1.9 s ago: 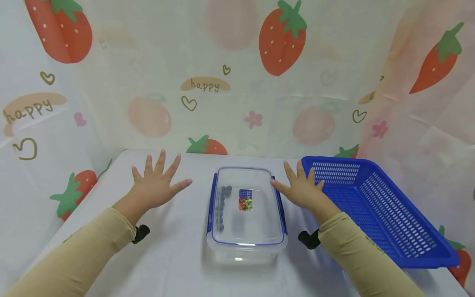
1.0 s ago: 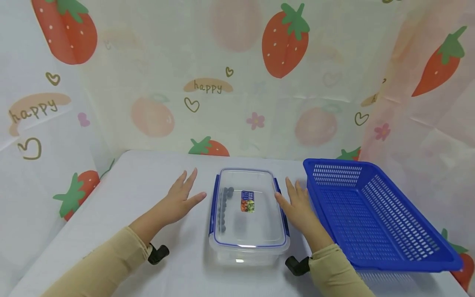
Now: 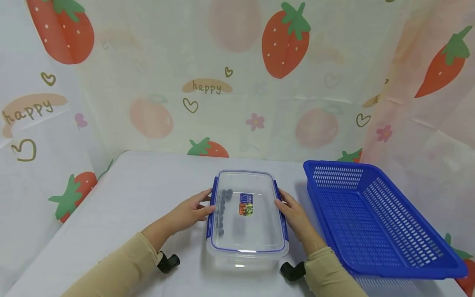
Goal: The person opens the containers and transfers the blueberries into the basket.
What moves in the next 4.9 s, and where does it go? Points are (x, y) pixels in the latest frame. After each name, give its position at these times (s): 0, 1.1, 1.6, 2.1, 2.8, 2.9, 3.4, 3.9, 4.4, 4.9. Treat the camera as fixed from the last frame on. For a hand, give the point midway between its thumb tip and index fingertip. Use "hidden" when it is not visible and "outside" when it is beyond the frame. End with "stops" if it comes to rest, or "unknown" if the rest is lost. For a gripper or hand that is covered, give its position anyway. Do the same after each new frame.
right hand: (271, 191) (272, 191) (273, 192) (273, 192) (273, 192) (273, 192) (272, 192) (272, 192) (276, 196) (271, 201)

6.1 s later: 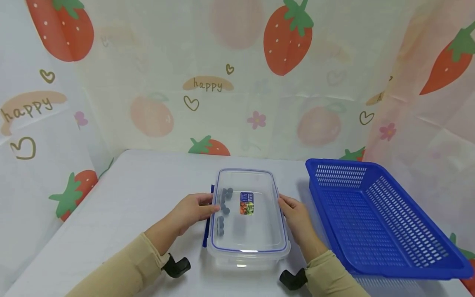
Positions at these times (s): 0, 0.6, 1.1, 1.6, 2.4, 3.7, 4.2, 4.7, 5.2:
clear plastic lid with blue rim: (247, 207) (247, 206) (247, 207) (248, 204) (249, 202) (253, 198) (226, 181) (185, 172) (150, 177)
left hand: (218, 198) (217, 198) (217, 198) (216, 196) (218, 195) (220, 190) (193, 178) (151, 173) (119, 179)
right hand: (272, 194) (270, 193) (271, 192) (271, 190) (273, 189) (277, 185) (258, 172) (222, 165) (192, 170)

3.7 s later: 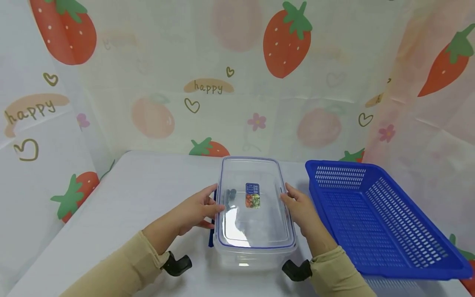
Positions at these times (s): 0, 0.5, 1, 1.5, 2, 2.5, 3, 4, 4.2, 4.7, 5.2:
clear plastic lid with blue rim: (253, 199) (227, 182) (186, 173) (151, 178) (132, 190) (140, 204) (148, 212) (152, 217) stops
left hand: (220, 191) (194, 179) (153, 175) (120, 180) (103, 193) (111, 205) (123, 216) (125, 216) (126, 215) (123, 199) (131, 189)
right hand: (277, 186) (258, 173) (222, 166) (192, 171) (174, 182) (177, 196) (184, 203) (186, 207) (188, 206) (181, 199) (173, 188)

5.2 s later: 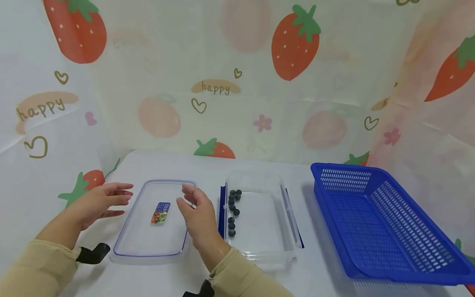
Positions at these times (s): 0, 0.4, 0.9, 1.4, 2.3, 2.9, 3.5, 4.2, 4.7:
left hand: (138, 188) (150, 183) (169, 177) (200, 184) (228, 203) (228, 204) stops
right hand: (181, 188) (201, 165) (239, 144) (263, 151) (264, 160) (256, 163) (241, 166) (230, 181) (232, 191)

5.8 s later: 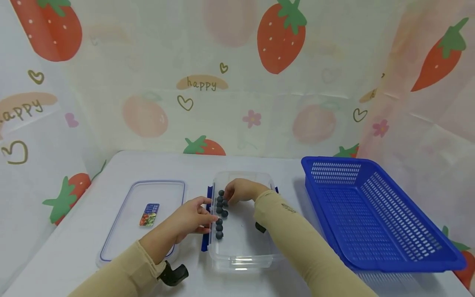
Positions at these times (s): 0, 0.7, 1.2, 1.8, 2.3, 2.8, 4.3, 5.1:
blueberry: (225, 203) (224, 200) (223, 188) (233, 164) (279, 142) (320, 151) hidden hidden
right hand: (225, 199) (225, 197) (223, 187) (232, 165) (274, 146) (311, 153) (320, 171) (289, 154)

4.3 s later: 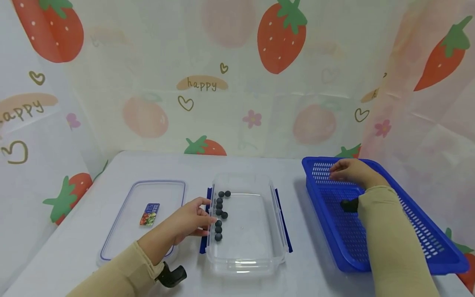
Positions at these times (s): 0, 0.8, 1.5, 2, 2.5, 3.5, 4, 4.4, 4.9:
right hand: (321, 172) (290, 155) (239, 164) (221, 183) (223, 195) (224, 209) (225, 210) (224, 211) (224, 206)

